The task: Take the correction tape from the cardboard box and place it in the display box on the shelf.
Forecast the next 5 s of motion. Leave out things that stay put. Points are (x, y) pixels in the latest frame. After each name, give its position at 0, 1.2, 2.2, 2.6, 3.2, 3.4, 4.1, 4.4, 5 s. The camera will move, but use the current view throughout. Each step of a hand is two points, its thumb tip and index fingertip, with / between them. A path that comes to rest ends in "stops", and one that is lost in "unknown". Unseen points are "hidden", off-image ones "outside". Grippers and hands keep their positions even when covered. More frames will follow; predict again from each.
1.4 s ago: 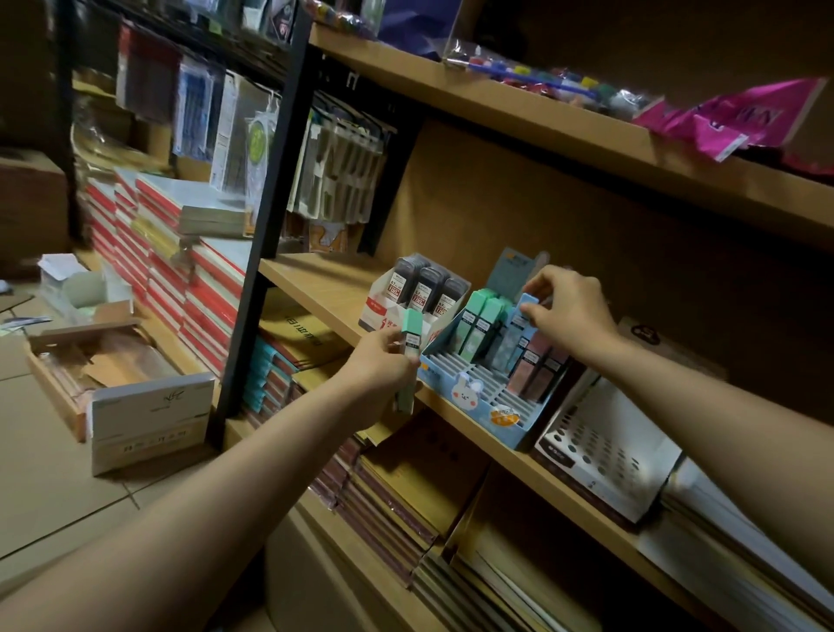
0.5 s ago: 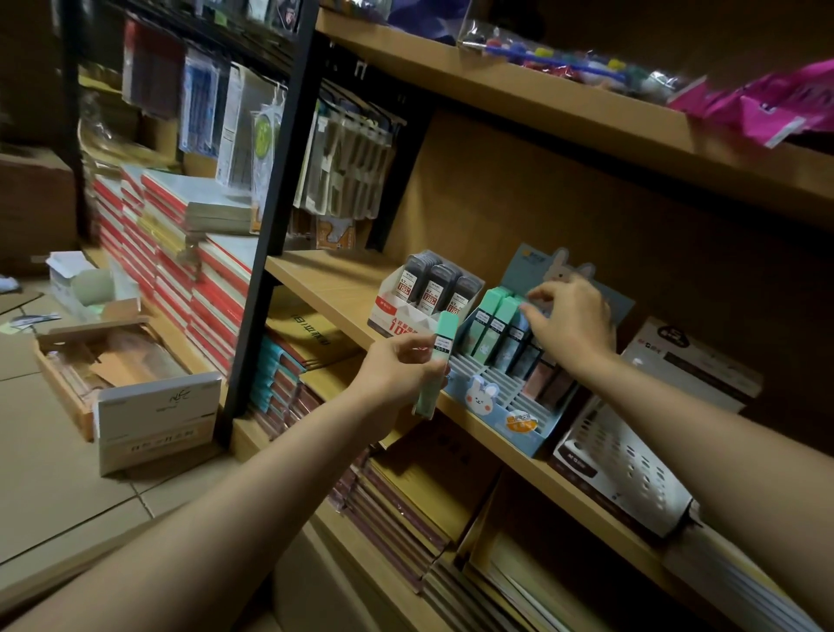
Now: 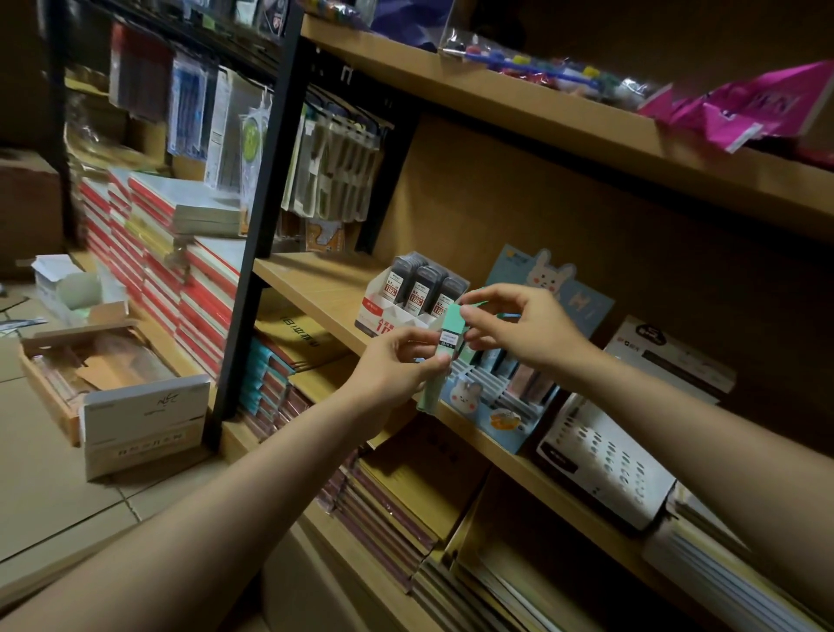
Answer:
green slim refill case: (443, 354) (461, 326) hidden hidden hidden hidden hidden hidden hidden
left hand: (447, 356)/(447, 339) (437, 426)/(459, 365) outside outside outside outside outside outside outside
right hand: (461, 313)/(459, 304) (472, 305)/(481, 299) outside outside outside outside outside outside outside

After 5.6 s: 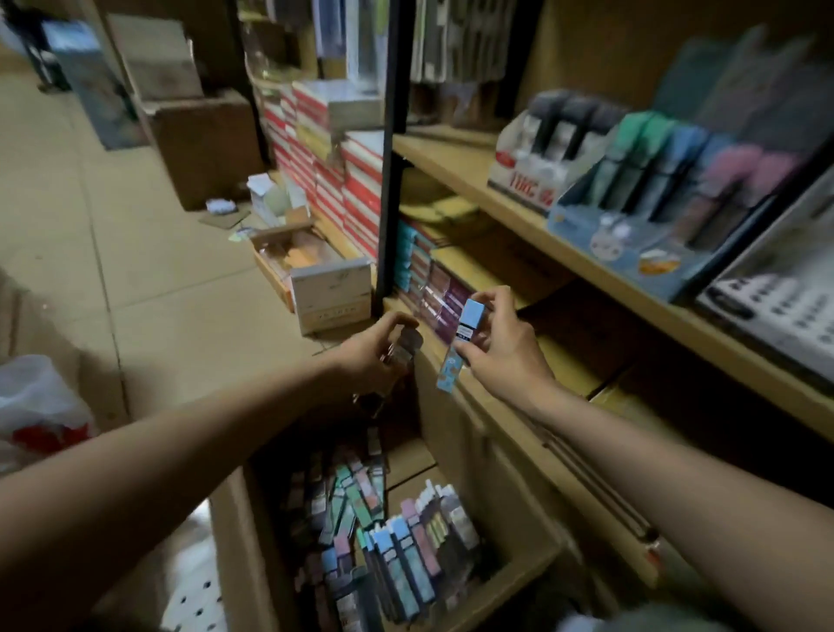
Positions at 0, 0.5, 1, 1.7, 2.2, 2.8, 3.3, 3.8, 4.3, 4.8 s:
black refill case with white label: (399, 357) (495, 243) (517, 217) (524, 223) (530, 207) (539, 205) (536, 149) (529, 143) (566, 110) (549, 145)
black refill case with white label: hidden hidden hidden hidden hidden (522, 209) (488, 176) (512, 160) hidden hidden
blue slim refill case: (460, 344) (688, 157) (694, 159) (679, 180) (678, 182) hidden hidden hidden hidden hidden
left hand: (401, 368)/(418, 323) (510, 237)/(524, 173) (529, 210)/(531, 146) (537, 210)/(534, 174) (539, 189)/(548, 159) (550, 197)/(557, 176) (507, 154)/(506, 153) (525, 169)/(525, 151) (537, 189)/(540, 129) (532, 204)/(539, 147)
right hand: (455, 342)/(473, 302) (678, 145)/(730, 104) (703, 126)/(731, 107) (694, 151)/(706, 139) (707, 134)/(708, 130) (561, 168)/(557, 143) (562, 112)/(558, 95) (552, 104)/(545, 95) (585, 59)/(584, 55) (555, 108)/(564, 92)

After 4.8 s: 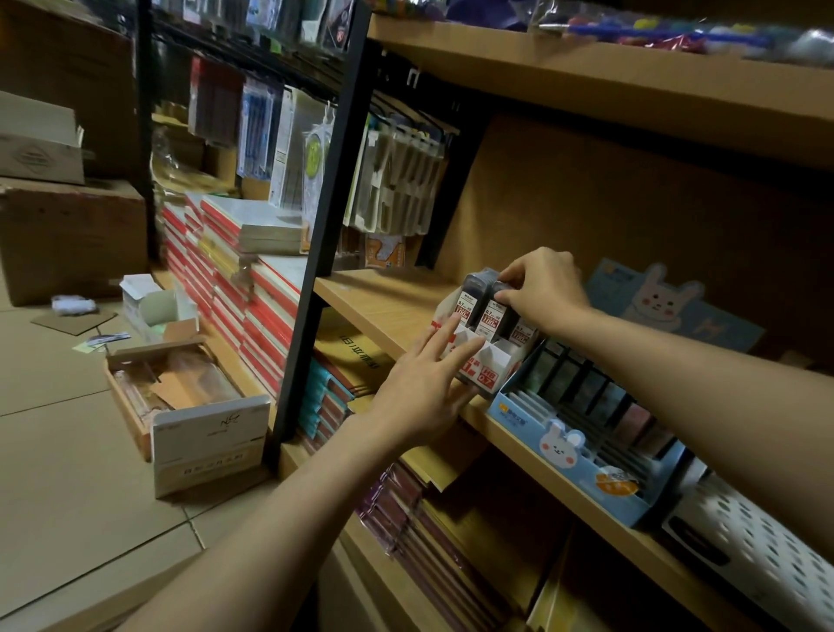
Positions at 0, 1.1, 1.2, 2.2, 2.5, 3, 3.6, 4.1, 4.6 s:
left hand: (479, 386)/(484, 327) outside outside outside outside outside outside outside outside
right hand: (496, 289)/(503, 274) outside outside outside outside outside outside outside outside

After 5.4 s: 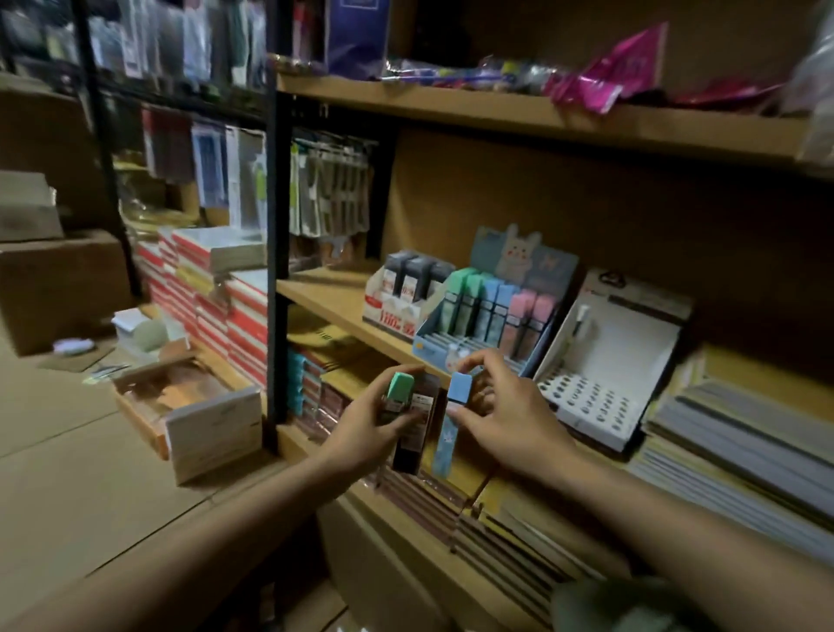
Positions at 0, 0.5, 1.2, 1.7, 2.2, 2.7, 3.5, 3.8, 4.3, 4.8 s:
green slim refill case: (394, 408) (373, 334) (366, 336) (371, 342) (371, 345) (335, 334) (348, 335) (366, 327) (450, 296) (467, 303)
black refill case with white label: (416, 424) (398, 341) (390, 343) (396, 344) (401, 345) (415, 255) (404, 283) stops
blue slim refill case: (451, 424) (513, 287) (481, 311) (483, 313) (476, 312) (469, 311) hidden hidden hidden hidden
left hand: (419, 409)/(426, 364) (402, 330)/(391, 291) (391, 332)/(380, 293) (398, 335)/(389, 290) (403, 336)/(389, 294) (350, 322)/(338, 289) (352, 330)/(354, 309) (368, 324)/(371, 305) (429, 339)/(429, 319) (421, 387)/(433, 334)
right hand: (446, 405)/(458, 372) (507, 278)/(529, 246) (473, 302)/(491, 278) (482, 299)/(493, 279) (429, 290)/(426, 276) (418, 233)/(421, 214) (402, 272)/(408, 258) (410, 245)/(405, 241) (461, 269)/(463, 258) (472, 274)/(478, 266)

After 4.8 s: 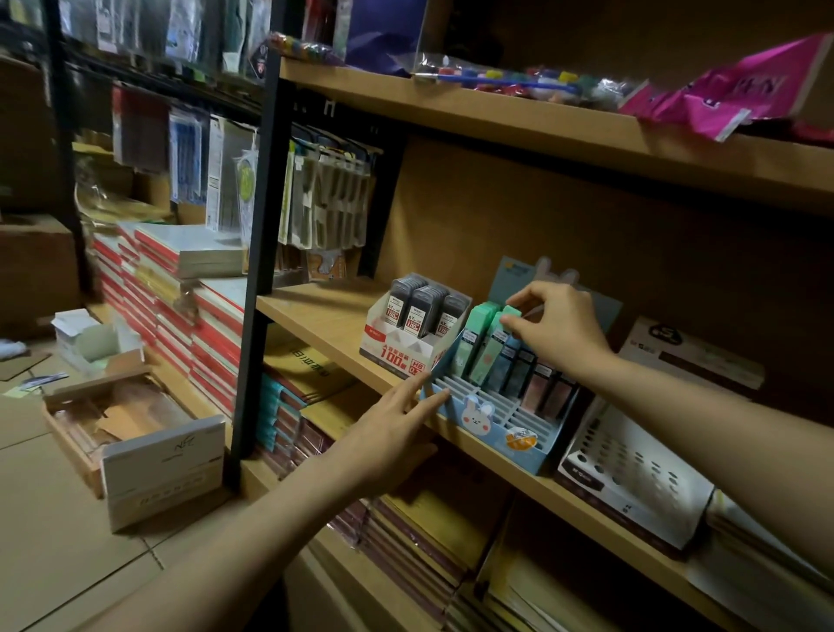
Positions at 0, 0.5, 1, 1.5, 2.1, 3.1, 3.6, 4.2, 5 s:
left hand: (432, 445)/(450, 380) (435, 439)/(452, 379) (431, 441)/(452, 381) outside/(277, 627) outside outside outside outside outside/(248, 605)
right hand: (501, 313)/(508, 304) (487, 326)/(494, 311) (486, 332)/(491, 308) outside outside outside outside outside (296, 624)/(292, 576)

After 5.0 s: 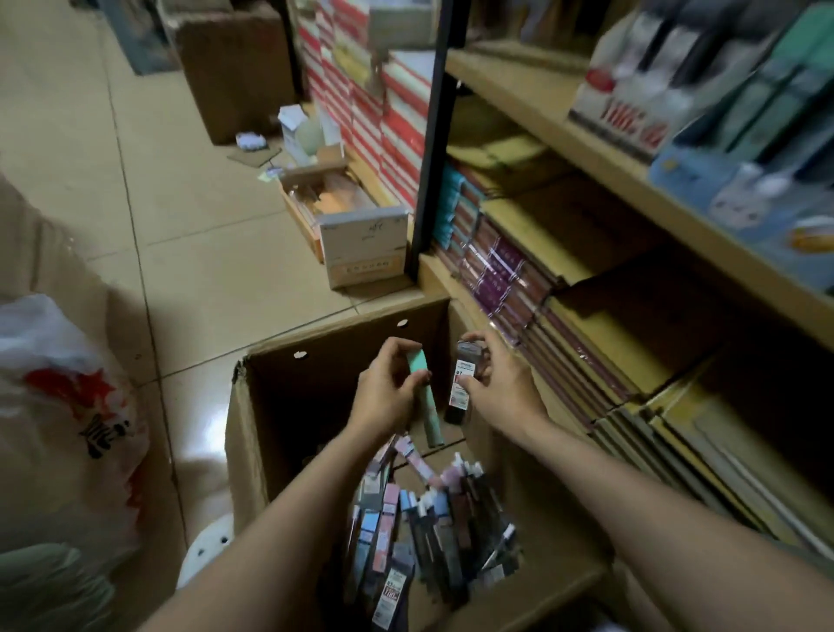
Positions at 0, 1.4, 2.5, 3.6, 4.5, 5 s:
green slim refill case: (425, 397) (562, 111) (621, 138) (746, 92) (758, 91) hidden
black refill case with white label: (461, 383) (740, 5) hidden (713, 69) (713, 69) hidden
left hand: (426, 371)/(422, 349) (576, 39)/outside (650, 74)/(643, 56) (671, 239)/(714, 150) (524, 360)/(542, 320) (409, 510)/(373, 470)
right hand: (459, 376)/(459, 339) outside (646, 41)/(644, 28) (794, 20)/(813, 15) (577, 362)/(572, 346) (446, 536)/(433, 460)

